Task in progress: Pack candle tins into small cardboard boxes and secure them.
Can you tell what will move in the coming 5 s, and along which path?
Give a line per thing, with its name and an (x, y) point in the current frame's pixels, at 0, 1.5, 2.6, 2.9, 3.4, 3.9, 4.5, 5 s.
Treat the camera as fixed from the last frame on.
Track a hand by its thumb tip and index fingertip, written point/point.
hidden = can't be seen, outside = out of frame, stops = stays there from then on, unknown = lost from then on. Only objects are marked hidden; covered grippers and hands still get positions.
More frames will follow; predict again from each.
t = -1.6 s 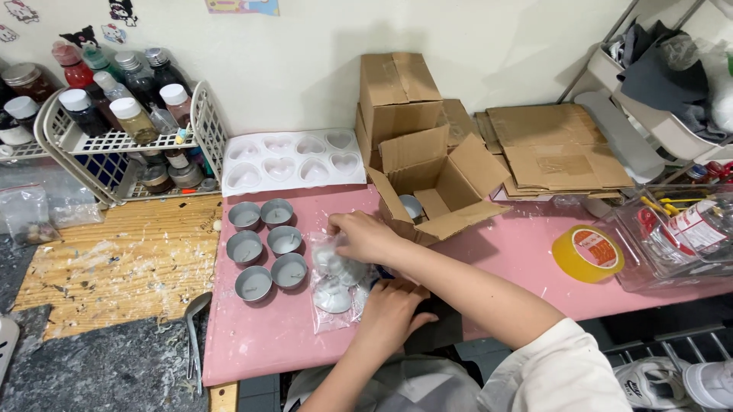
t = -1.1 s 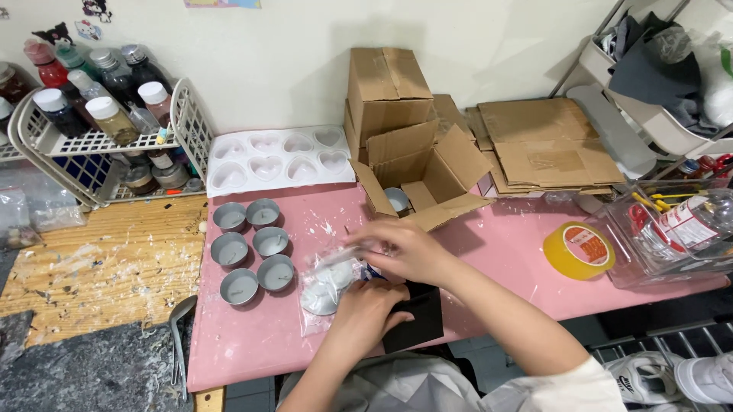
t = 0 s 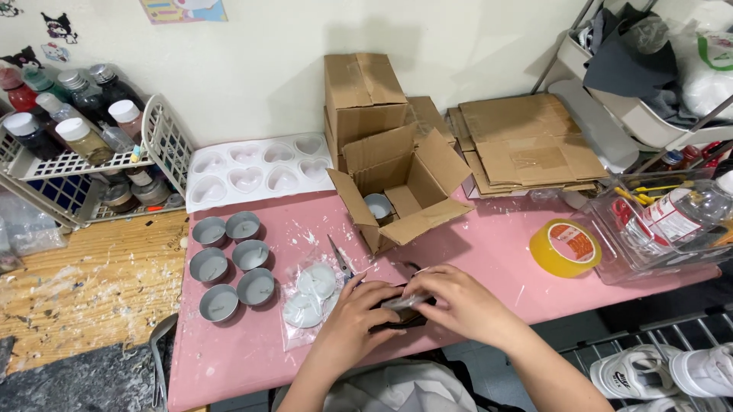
small cardboard box: (399, 195) (399, 195) (391, 197) (395, 207) (396, 226) stops
small black gift bag: (403, 316) (424, 279) (398, 201) (399, 208) (399, 208) hidden hidden hidden
left hand: (397, 336)/(394, 322) (418, 275)/(410, 245) (386, 250)/(399, 232) (383, 253)/(395, 237) (369, 271)/(379, 258) (393, 241)/(371, 199) (378, 235)/(357, 197) (376, 236)/(371, 206)
right hand: (418, 309)/(412, 295) (449, 288)/(441, 268) (413, 181)/(413, 173) (420, 167)/(428, 144) (490, 223)/(470, 197) (450, 233)/(448, 218) (425, 214)/(459, 163) (421, 224)/(412, 206)

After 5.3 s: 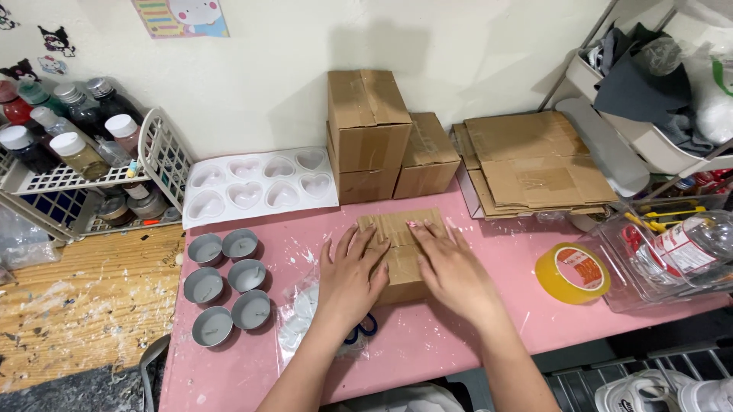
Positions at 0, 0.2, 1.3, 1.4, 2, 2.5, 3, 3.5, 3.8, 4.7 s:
small cardboard box: (401, 252) (399, 251) (390, 234) stops
yellow packing tape roll: (573, 272) (573, 272) (480, 279) (467, 284) (454, 308) (465, 293) (459, 276) (467, 286) (468, 287) (452, 300)
left hand: (383, 267)/(385, 242) (386, 271)/(382, 244) (383, 246)/(375, 221) (396, 262)/(397, 243) (405, 300)/(419, 288) (421, 315)/(429, 297) (430, 313)/(430, 288) (431, 315)/(429, 285) (439, 323)/(432, 292) (423, 314)/(405, 287)
right hand: (420, 257)/(416, 229) (411, 262)/(411, 233) (489, 303)/(494, 283) (482, 309)/(484, 287) (488, 308)/(475, 302) (488, 299)/(473, 292) (486, 302)/(477, 284) (504, 312)/(488, 282) (503, 319)/(483, 290) (450, 332)/(439, 301)

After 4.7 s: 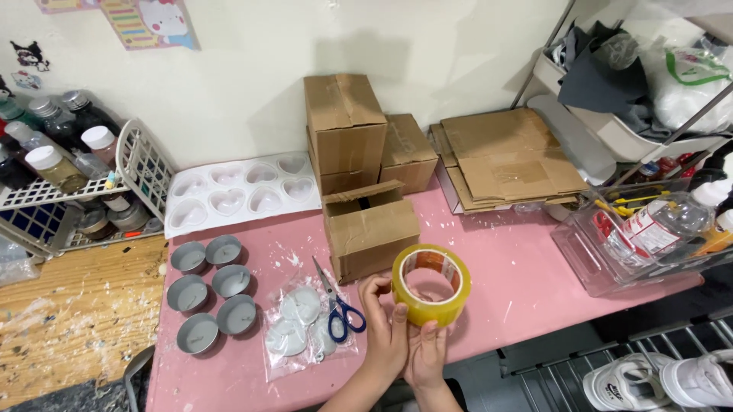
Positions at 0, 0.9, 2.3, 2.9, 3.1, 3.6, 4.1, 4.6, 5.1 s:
yellow packing tape roll: (431, 285) (439, 294) (420, 282) (420, 283) (422, 283) (439, 306) (434, 305) (430, 312) (434, 313)
left hand: (404, 301)/(387, 277) (430, 323)/(416, 290) (424, 308)/(420, 290) (421, 303)/(418, 288) (418, 301)/(421, 282) (400, 294)/(393, 282) (392, 291)/(389, 289) (388, 300)/(389, 297) (391, 301)/(394, 297)
right hand: (434, 320)/(423, 291) (459, 301)/(443, 271) (441, 263)/(412, 267) (440, 261)/(415, 261) (442, 265)/(418, 261) (426, 315)/(405, 281) (406, 312)/(395, 285) (400, 321)/(391, 292) (401, 324)/(397, 301)

